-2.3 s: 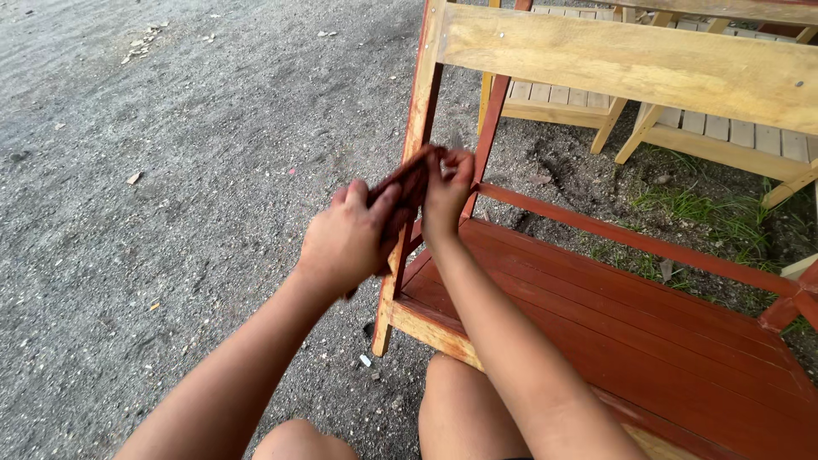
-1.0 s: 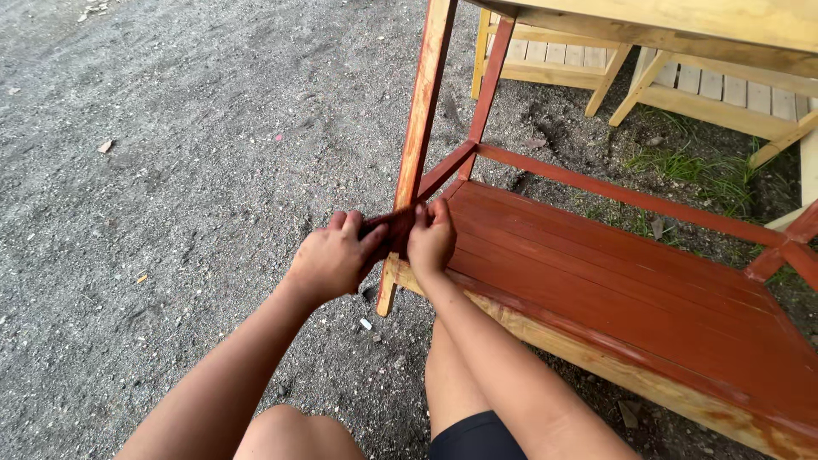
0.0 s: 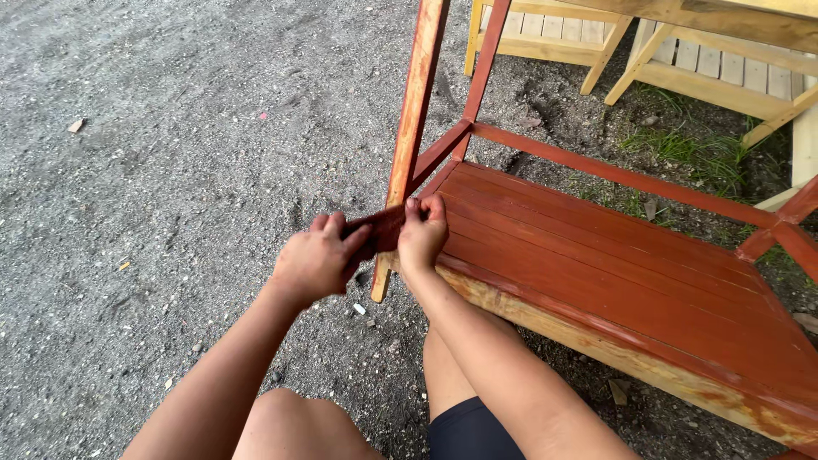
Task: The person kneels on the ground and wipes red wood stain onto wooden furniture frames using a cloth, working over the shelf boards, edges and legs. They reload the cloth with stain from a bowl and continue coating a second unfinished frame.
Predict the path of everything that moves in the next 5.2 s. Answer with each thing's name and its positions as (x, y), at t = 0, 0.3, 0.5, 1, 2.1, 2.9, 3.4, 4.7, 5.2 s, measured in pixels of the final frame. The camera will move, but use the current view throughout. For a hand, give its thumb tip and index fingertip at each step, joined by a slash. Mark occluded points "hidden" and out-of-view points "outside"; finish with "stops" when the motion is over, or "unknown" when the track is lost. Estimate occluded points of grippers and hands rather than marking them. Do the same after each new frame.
red-stained cloth: (378, 233) (387, 216) (408, 203) (390, 245) (390, 218) (400, 310) (401, 292) (400, 288) (395, 295)
left hand: (358, 259)/(366, 227) (359, 248)/(373, 212) (386, 228)/(391, 207) (375, 278)/(376, 257) (392, 238)/(396, 202) (379, 352)/(392, 341) (399, 316)/(405, 290) (390, 333)/(396, 315) (370, 344)/(376, 328)
right hand: (410, 194)/(417, 210) (418, 185)/(431, 189) (431, 176)/(443, 182) (410, 220)/(418, 231) (425, 274)/(438, 271) (430, 314)/(429, 314) (413, 275)/(405, 258) (405, 293)/(419, 264) (392, 300)/(401, 276)

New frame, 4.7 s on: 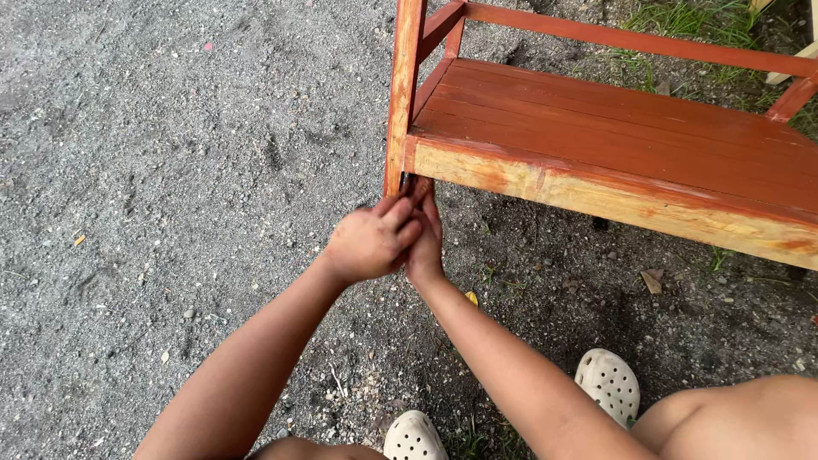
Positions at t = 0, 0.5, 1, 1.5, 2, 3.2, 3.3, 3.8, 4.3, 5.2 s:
red-stained cloth: (408, 202) (401, 215) (399, 206) (409, 239) (396, 223) (399, 189) (399, 189) (396, 187) (390, 183) (394, 211)
left hand: (406, 252)/(410, 230) (382, 272)/(386, 254) (389, 257)/(391, 237) (392, 288)/(402, 269) (384, 278)/(388, 261) (409, 250)/(412, 230) (410, 250)/(412, 233) (410, 251)/(415, 231) (411, 254)/(417, 231) (399, 272)/(404, 253)
right hand: (414, 208)/(424, 176) (399, 220)/(403, 194) (407, 198)/(405, 174) (423, 240)/(405, 224) (394, 230)/(401, 203) (402, 203)/(396, 161) (406, 202)/(398, 161) (403, 205)/(396, 160) (401, 202)/(391, 160) (390, 217)/(383, 185)

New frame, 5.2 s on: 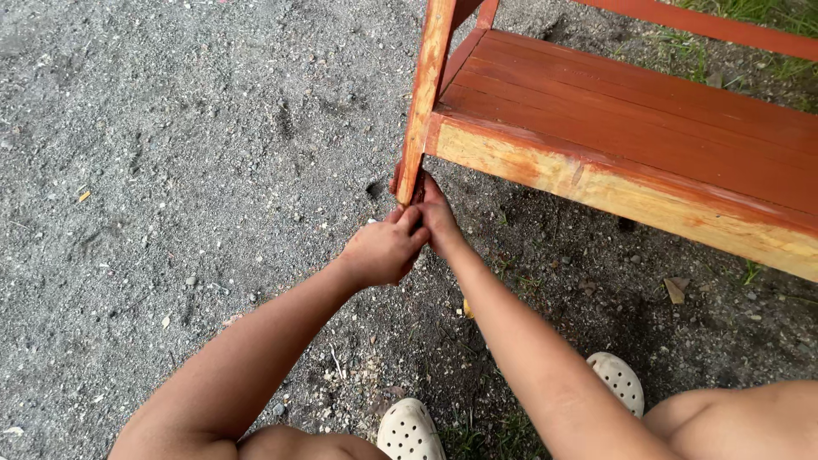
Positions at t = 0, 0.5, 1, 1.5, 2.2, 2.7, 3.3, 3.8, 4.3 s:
red-stained cloth: (409, 192) (373, 272) (354, 275) (384, 196) (415, 145) (376, 191) (401, 200) (372, 31) (407, 120)
left hand: (410, 257)/(417, 237) (389, 305)/(397, 289) (354, 280)/(373, 238) (380, 187)/(372, 156) (423, 189)/(429, 140) (386, 195)/(372, 156) (419, 230)/(413, 184) (377, 59)/(334, 6) (413, 130)/(408, 93)
right hand: (404, 198)/(400, 163) (385, 247)/(365, 248) (390, 255)/(371, 217) (470, 206)/(459, 181) (483, 161)/(457, 152) (483, 156)/(462, 152) (486, 156)/(466, 150) (484, 155)/(462, 150) (484, 158)/(460, 153)

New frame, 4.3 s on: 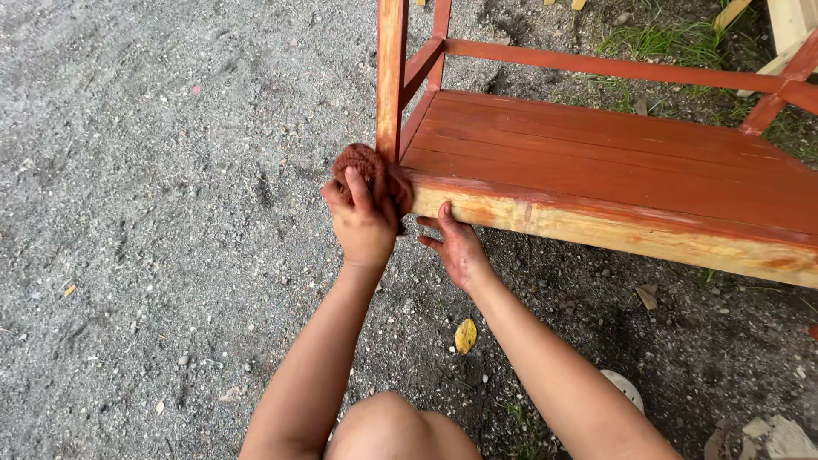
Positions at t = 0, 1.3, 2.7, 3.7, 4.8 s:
red-stained cloth: (374, 183) (367, 280) (386, 252) (398, 198) (390, 2)
left hand: (381, 190)/(372, 161) (380, 294)/(370, 261) (399, 262)/(388, 240) (420, 215)/(403, 195) (411, 21)/outside
right hand: (448, 206)/(427, 203) (450, 199)/(434, 202) (451, 205)/(431, 204) (461, 182)/(465, 169) (464, 57)/(477, 30)

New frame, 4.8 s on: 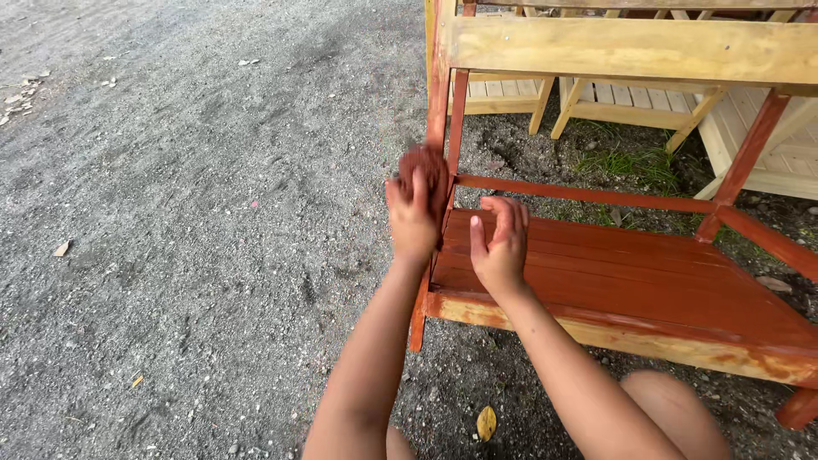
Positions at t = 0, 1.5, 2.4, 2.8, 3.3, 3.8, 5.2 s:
red-stained cloth: (424, 180) (416, 278) outside (433, 111) outside (447, 47) (451, 323)
left hand: (438, 188)/(421, 161) (427, 289)/(414, 260) outside (452, 123)/(435, 93) outside (449, 62)/(437, 7) (446, 301)/(422, 285)
right hand: (477, 217)/(484, 203) (477, 183)/(472, 156) (509, 122)/(507, 33) (508, 125)/(505, 32) (511, 126)/(503, 31) (522, 129)/(506, 27) (605, 344)/(618, 283)

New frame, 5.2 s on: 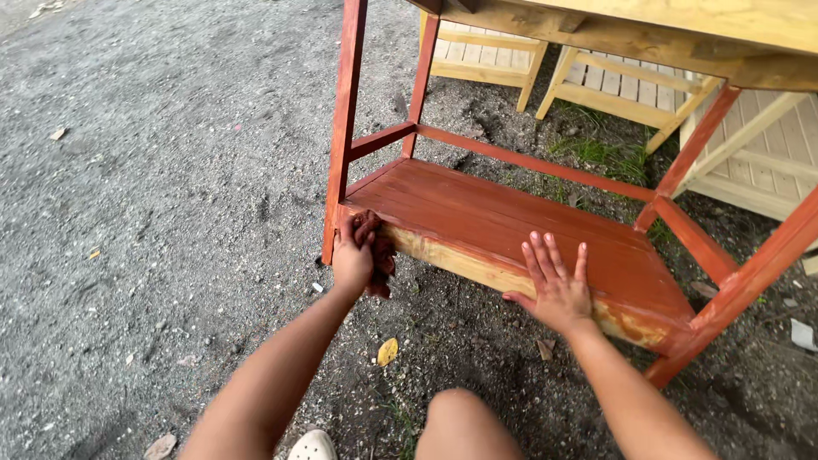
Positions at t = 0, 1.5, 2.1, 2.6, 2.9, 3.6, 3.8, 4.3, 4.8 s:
red-stained cloth: (372, 253) (394, 240) (498, 293) (382, 243) (501, 296) (366, 249) (408, 267) (387, 244) (359, 230)
left hand: (371, 231)/(353, 212) (393, 220)/(370, 218) (507, 289)/(484, 275) (376, 224)/(352, 223) (504, 287)/(482, 272) (350, 216)/(325, 218) (390, 237)/(365, 240) (384, 230)/(359, 228) (354, 198)/(336, 199)
right hand: (506, 297)/(530, 241) (539, 279)/(549, 250) (534, 275)/(543, 248) stops

